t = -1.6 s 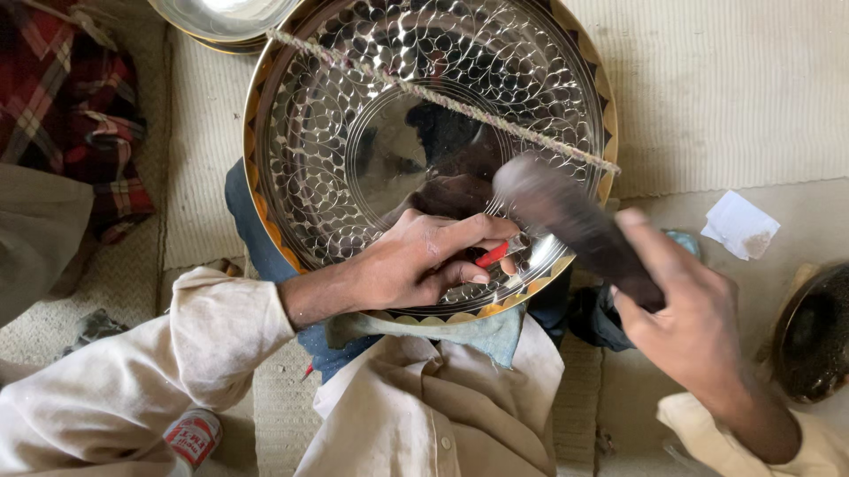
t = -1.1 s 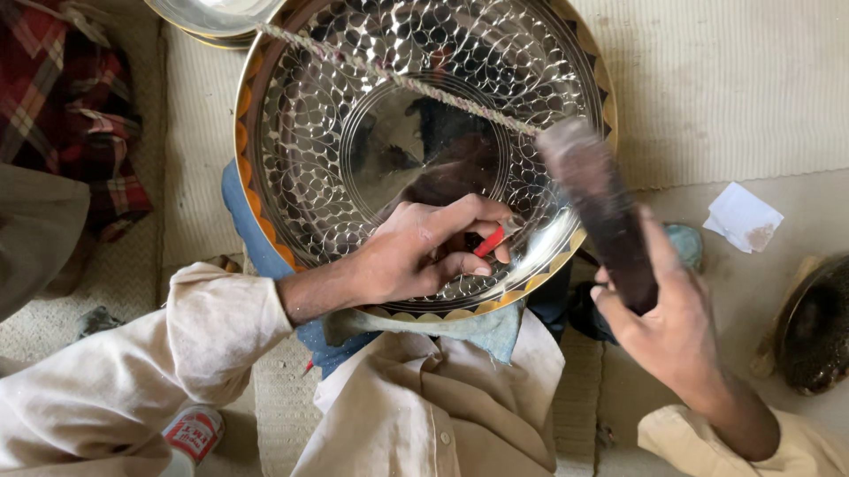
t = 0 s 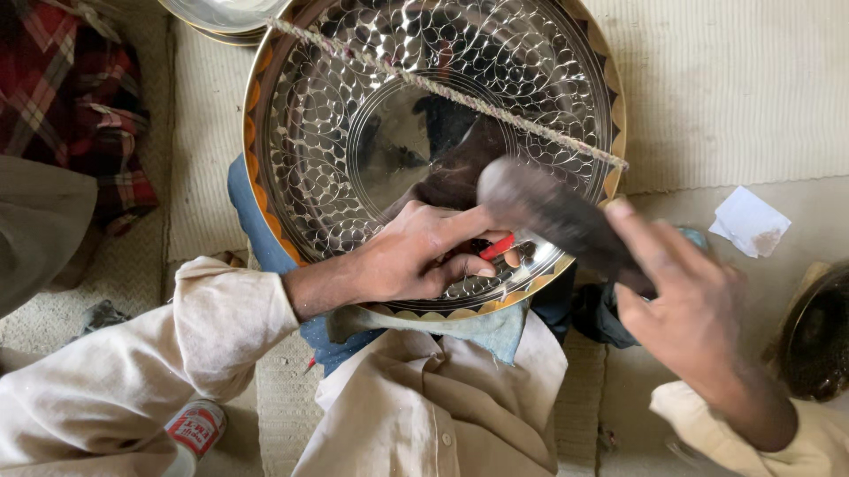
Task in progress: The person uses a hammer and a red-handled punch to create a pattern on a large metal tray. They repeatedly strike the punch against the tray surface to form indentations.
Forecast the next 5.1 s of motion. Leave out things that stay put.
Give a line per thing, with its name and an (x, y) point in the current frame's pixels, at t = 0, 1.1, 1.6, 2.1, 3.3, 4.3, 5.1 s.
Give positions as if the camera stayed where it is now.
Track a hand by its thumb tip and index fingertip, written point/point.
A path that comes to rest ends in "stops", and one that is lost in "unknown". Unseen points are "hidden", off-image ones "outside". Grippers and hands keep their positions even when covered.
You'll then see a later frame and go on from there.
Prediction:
dark wooden mallet: (568, 223) (575, 220) (663, 189) (746, 154) (762, 358) (566, 218) (660, 205)
left hand: (493, 271)/(525, 220) (488, 264)/(526, 219) (493, 261)/(522, 215) (488, 259)/(521, 215) (491, 274)/(518, 226) (467, 261)/(528, 227) (468, 255)/(526, 226)
right hand: (615, 269)/(654, 204) (636, 270)/(666, 205) (625, 271)/(669, 196) (634, 267)/(668, 209) (681, 338)/(804, 343) (619, 277)/(660, 217) (616, 284)/(643, 227)

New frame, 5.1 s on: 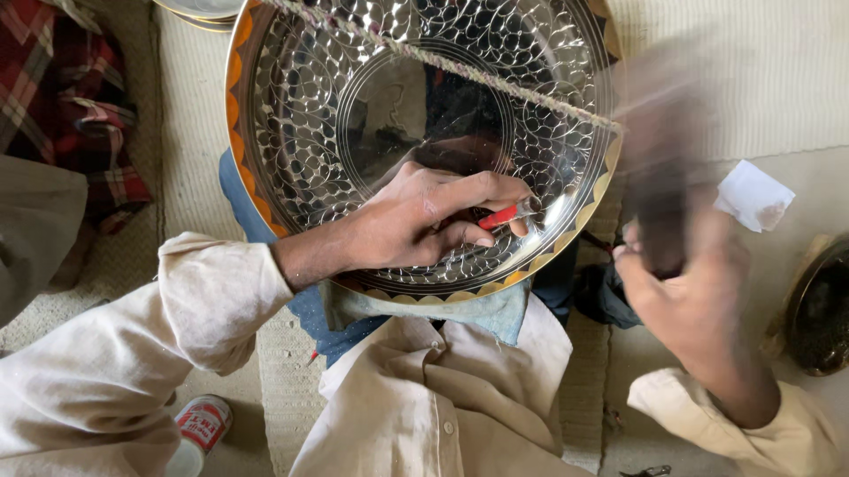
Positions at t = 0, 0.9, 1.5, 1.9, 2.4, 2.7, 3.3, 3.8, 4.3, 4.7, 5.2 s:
dark wooden mallet: (663, 170) (586, 185) (654, 179) (745, 140) (579, 196) (621, 194) (634, 194) (786, 266) (601, 171) (562, 181) (573, 180)
red-handled metal punch: (504, 216) (503, 217) (503, 218) (502, 217) (501, 219) (504, 223) (501, 197) (503, 206) stops
left hand: (465, 229)/(524, 193) (469, 231)/(528, 188) (486, 242)/(522, 190) (487, 241)/(524, 194) (485, 242)/(529, 191) (489, 242)/(529, 195) (493, 227)/(520, 167) (492, 233)/(521, 180) (496, 231)/(522, 176) (492, 231)/(528, 186) (492, 234)/(528, 182)
right hand: (620, 257)/(646, 192) (624, 245)/(679, 169) (617, 256)/(643, 188) (620, 252)/(657, 199) (619, 255)/(667, 179) (623, 261)/(660, 202) (626, 259)/(685, 194) (712, 240)/(755, 250) (622, 239)/(672, 153) (624, 230)/(669, 164) (628, 234)/(673, 181)

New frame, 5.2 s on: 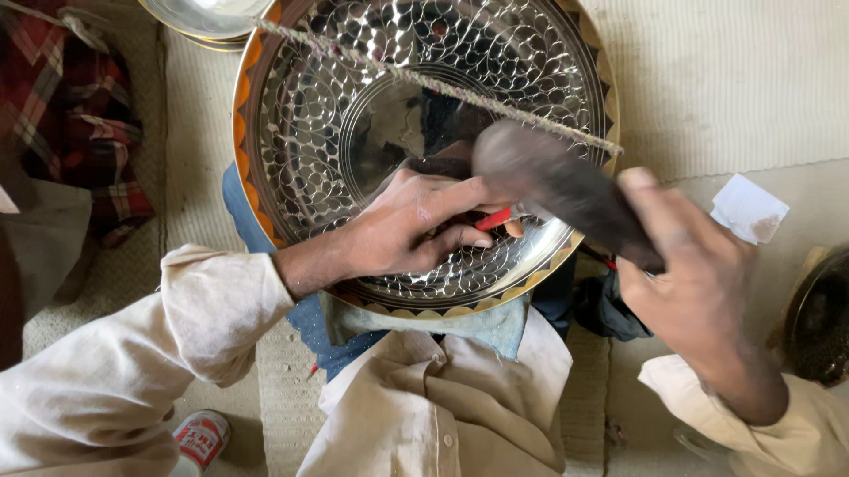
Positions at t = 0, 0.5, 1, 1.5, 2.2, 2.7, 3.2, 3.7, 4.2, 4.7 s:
dark wooden mallet: (568, 189) (621, 166) (583, 170) (650, 132) (562, 176) (684, 144) (575, 184) (657, 158) (575, 201) (555, 212)
red-handled metal punch: (497, 217) (488, 184) (486, 193) (491, 196) (489, 200) (493, 200) (489, 201) (494, 204) (488, 209) (478, 222)
left hand: (489, 242)/(523, 191) (486, 216)/(491, 155) (489, 224)/(493, 166) (490, 224)/(499, 165) (483, 221)/(505, 160) (490, 226)/(506, 164) (481, 222)/(508, 169) (478, 225)/(508, 173) (483, 233)/(505, 190) (473, 238)/(509, 200)
right hand: (622, 242)/(665, 190) (633, 234)/(689, 160) (662, 228)/(657, 161) (646, 219)/(695, 144) (638, 240)/(671, 155) (635, 237)/(674, 163) (641, 231)/(672, 167) (634, 238)/(691, 152) (635, 244)/(649, 178) (635, 250)/(661, 212)

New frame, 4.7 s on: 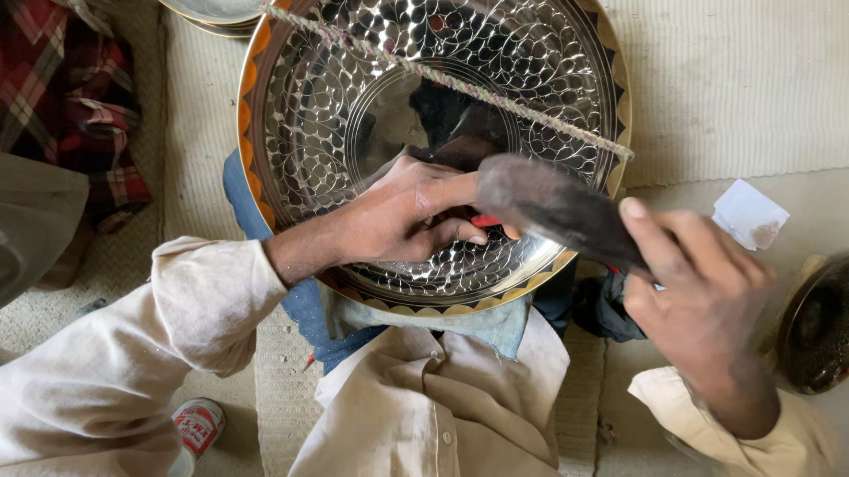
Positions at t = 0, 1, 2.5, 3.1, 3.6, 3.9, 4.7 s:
dark wooden mallet: (564, 212) (689, 228) (597, 161) (604, 155) (602, 150) (562, 202) (602, 191)
red-handled metal punch: (487, 220) (450, 233) (479, 216) (481, 216) (483, 215) (482, 218) (457, 215)
left hand: (482, 235)/(519, 199) (458, 261)/(454, 202) (479, 250)/(478, 184) (481, 244)/(488, 179) (483, 246)/(483, 182) (484, 246)/(485, 181) (469, 237)/(465, 179)
right hand: (642, 252)/(673, 216) (576, 280)/(623, 250) (633, 266)/(615, 169) (634, 254)/(638, 126) (628, 267)/(602, 156) (634, 260)/(622, 143) (607, 266)/(649, 182)

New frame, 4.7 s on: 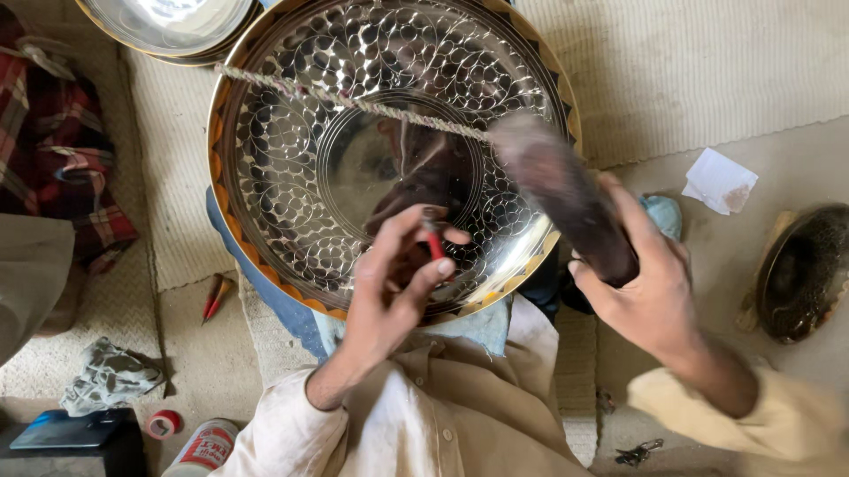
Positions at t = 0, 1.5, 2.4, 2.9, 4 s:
dark wooden mallet: (568, 199) (657, 186) (591, 222) (555, 219) (513, 231)
red-handled metal punch: (435, 242) (381, 237) (420, 252) (424, 256) (429, 255)
left hand: (449, 261)/(438, 209) (394, 248)/(377, 210) (405, 280)/(420, 222) (405, 282)/(427, 227) (418, 283)/(433, 224)
right hand: (581, 266)/(609, 189) (540, 254)/(570, 238) (555, 305)/(601, 248) (570, 309)/(581, 223) (565, 313)/(550, 220)

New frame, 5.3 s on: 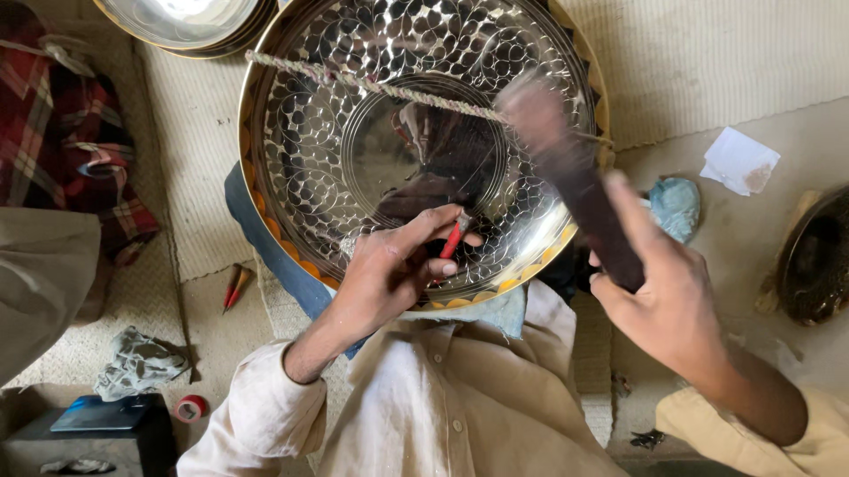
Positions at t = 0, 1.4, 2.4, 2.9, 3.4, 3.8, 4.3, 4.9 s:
dark wooden mallet: (573, 183) (534, 184) (522, 219) (553, 194) (564, 183) (559, 191) (592, 170) (519, 219)
red-handled metal punch: (454, 237) (433, 234) stops
left hand: (448, 265)/(456, 211) (418, 262)/(434, 210) (426, 260)/(434, 205) (423, 261)/(437, 208) (417, 266)/(439, 211) (422, 265)/(441, 212) (402, 267)/(435, 214) (409, 266)/(441, 211)
right hand: (595, 282)/(586, 193) (589, 278)/(549, 192) (595, 288)/(574, 182) (590, 283)/(591, 171) (590, 291)/(570, 193) (589, 287)/(583, 185) (598, 271)/(642, 167) (586, 288)/(558, 196)

